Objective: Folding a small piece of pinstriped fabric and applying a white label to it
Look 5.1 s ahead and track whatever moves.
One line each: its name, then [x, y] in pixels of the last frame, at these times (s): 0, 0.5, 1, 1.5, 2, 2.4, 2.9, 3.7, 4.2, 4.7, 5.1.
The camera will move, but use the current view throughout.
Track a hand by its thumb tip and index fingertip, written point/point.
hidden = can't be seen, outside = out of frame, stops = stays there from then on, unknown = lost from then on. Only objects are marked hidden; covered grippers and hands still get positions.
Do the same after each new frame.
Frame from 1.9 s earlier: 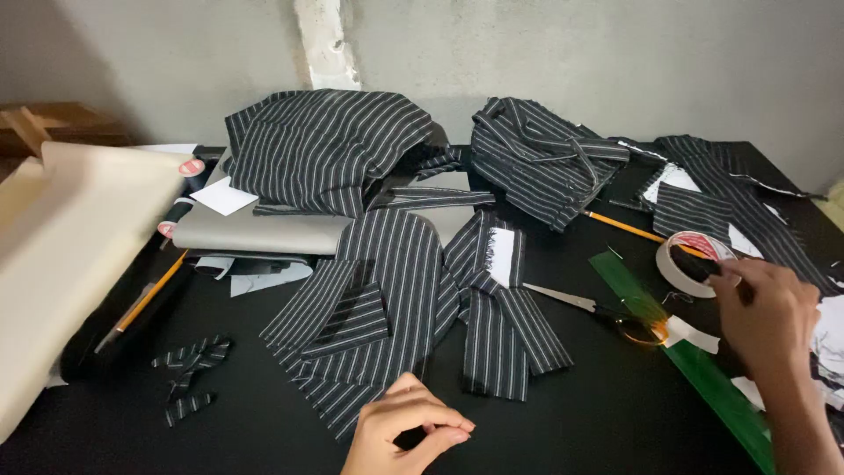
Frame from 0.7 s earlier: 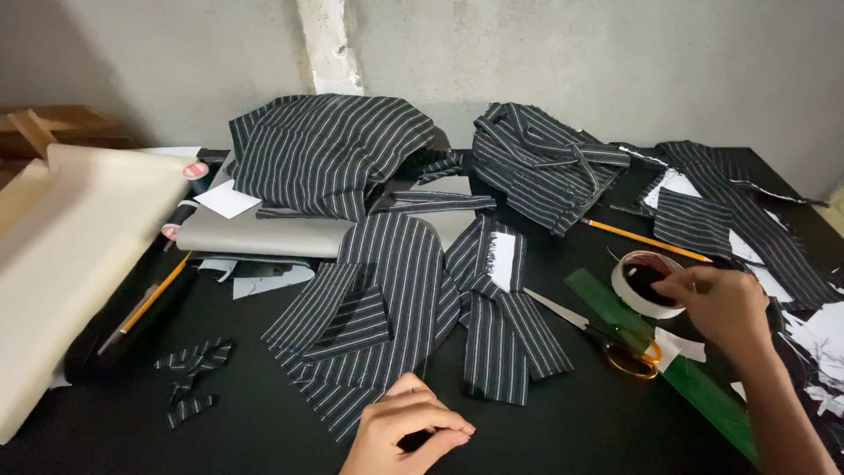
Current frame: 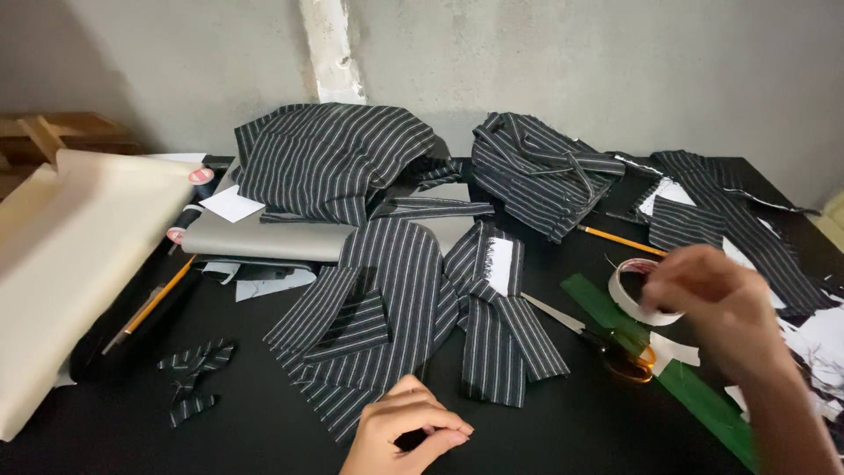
sewing needle: hidden hidden hidden hidden hidden hidden [454, 417] [444, 402] [448, 411] stops
left hand: [470, 432]/[469, 430] [484, 464]/[487, 452] [468, 446]/[480, 440] [463, 435]/[473, 431] [453, 417]/[459, 419] [451, 412]/[458, 414] [452, 423]/[459, 422] [443, 410]/[449, 412] [450, 420]/[455, 417] [451, 427]/[456, 409] [449, 425]/[453, 409]
right hand: [648, 290]/[655, 281] [483, 398]/[481, 387] [490, 389]/[457, 398] [516, 369]/[465, 378] [511, 376]/[494, 370] [530, 369]/[536, 325] [463, 431]/[453, 416] [494, 385]/[494, 400] [483, 397]/[479, 410] [487, 387]/[487, 405] [481, 397]/[473, 402]

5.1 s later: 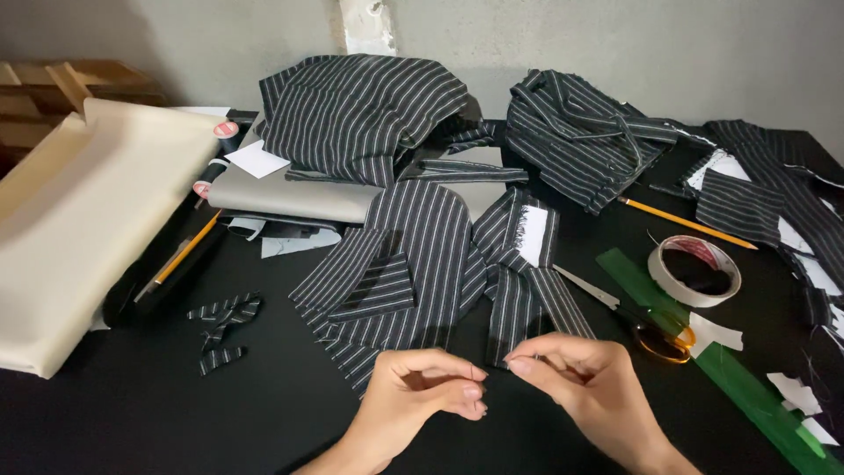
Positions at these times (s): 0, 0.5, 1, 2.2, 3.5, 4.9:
sewing needle: [475, 375] [488, 396] [492, 403] [493, 405] [492, 406] [431, 299]
thin black thread: [498, 367] [490, 383] [493, 394] [496, 405] [496, 406] hidden
left hand: [480, 391]/[484, 376] [493, 420]/[485, 402] [492, 418]/[493, 401] [492, 427]/[488, 405] [491, 425]/[486, 406] [406, 302]/[407, 306]
right hand: [513, 365]/[504, 369] [500, 379]/[489, 377] [500, 391]/[493, 392] [498, 404]/[497, 416] [496, 401]/[493, 411] [791, 274]/[790, 277]

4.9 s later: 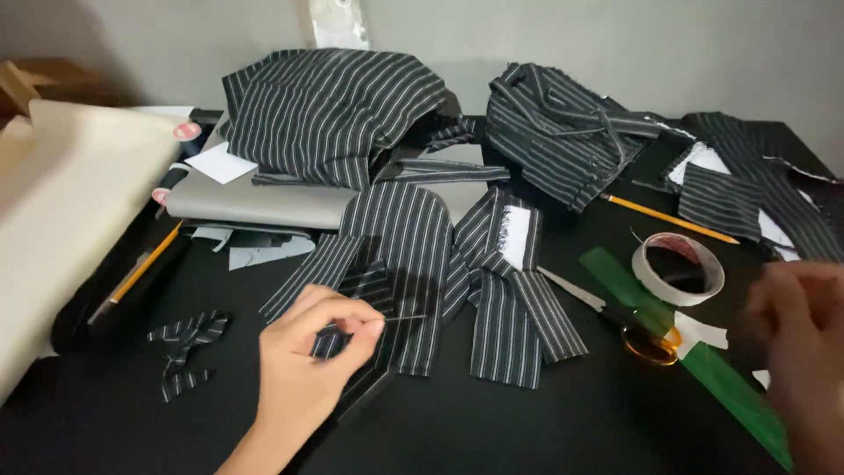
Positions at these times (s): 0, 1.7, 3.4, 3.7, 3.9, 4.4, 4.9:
scissors with amber handles: [620, 317] [620, 317] [757, 350] [731, 334] [724, 327] [757, 358] [700, 329]
right hand: [773, 274]/[772, 277] [775, 287]/[765, 288] [777, 384]/[755, 393] [736, 329]/[772, 408] [727, 332]/[763, 398] [749, 385]/[775, 418] [722, 349]/[725, 343]

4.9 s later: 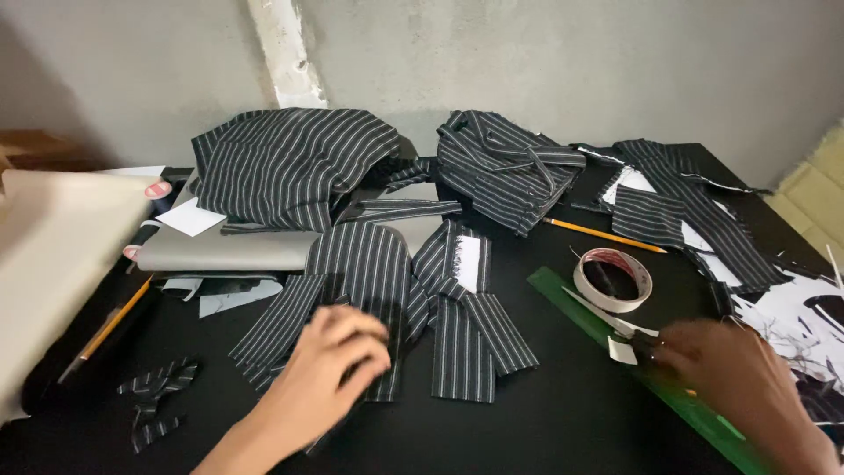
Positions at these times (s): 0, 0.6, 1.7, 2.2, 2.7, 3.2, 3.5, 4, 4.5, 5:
left hand: [381, 368]/[382, 367] [402, 355]/[409, 342] [522, 402]/[525, 409] [517, 435]/[517, 411] outside/[496, 436] outside/[498, 434] outside/[501, 435] outside/[474, 454] outside/[457, 457] outside/[459, 457]
right hand: [654, 350]/[658, 345] [557, 271]/[553, 271] [594, 417]/[592, 416] [563, 423]/[566, 409] [535, 405]/[544, 417] [585, 420]/[577, 408] [629, 419]/[631, 410] [622, 413]/[623, 404] [631, 442]/[630, 423] [635, 437]/[620, 440]

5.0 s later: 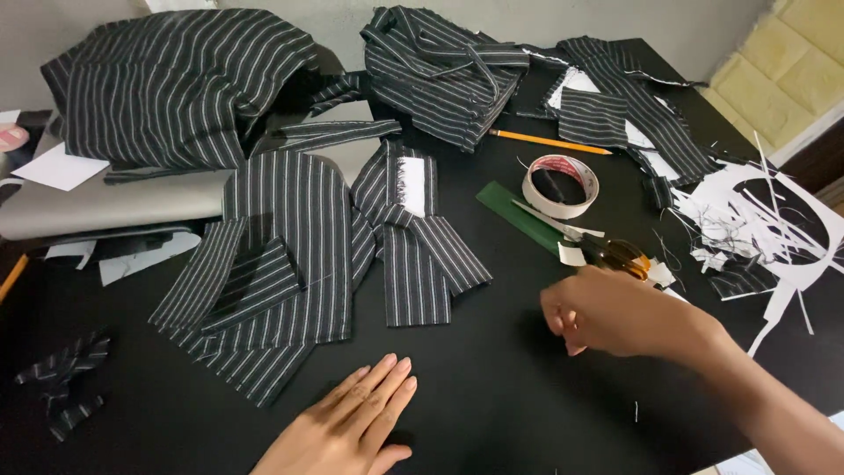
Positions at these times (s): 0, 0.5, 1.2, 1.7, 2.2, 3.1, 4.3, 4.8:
thin black thread: hidden hidden [433, 309] [365, 276] hidden hidden [354, 282] [354, 273]
left hand: [413, 446]/[412, 382] [450, 408]/[452, 338] [421, 312]/[436, 337] [344, 268]/[371, 283] [333, 282]/[354, 275] [342, 290]/[365, 289] [364, 306]/[354, 291] [333, 272]/[336, 265]
right hand: [582, 332]/[568, 338] [547, 347]/[561, 331] [429, 284]/[428, 269] [401, 292]/[367, 261] [395, 275]/[357, 268] [368, 275]/[346, 273] [360, 273]/[352, 283] [375, 260]/[365, 284]

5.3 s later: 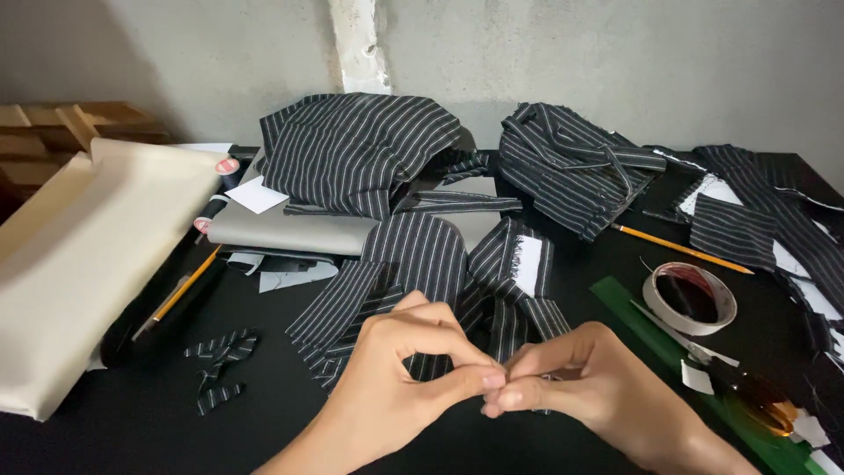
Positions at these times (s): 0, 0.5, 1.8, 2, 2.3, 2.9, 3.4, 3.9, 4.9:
thin black thread: [505, 379] [510, 383] [507, 368] [511, 371] [511, 368] [505, 372] [511, 369] [516, 369] [514, 352]
left hand: [508, 374]/[505, 382] [510, 385]/[505, 389] [510, 385]/[508, 382] [512, 387]/[510, 383] [513, 386]/[511, 387] [511, 385]/[508, 387] [511, 383]/[510, 384] [517, 383]/[517, 376] [499, 362]/[502, 350]
right hand: [493, 392]/[486, 409] [495, 409]/[489, 429] [524, 378]/[516, 367] [530, 369]/[518, 370] [538, 362]/[522, 365] [528, 378]/[512, 374] [534, 371]/[523, 372] [530, 364]/[522, 366] [531, 343]/[489, 320]

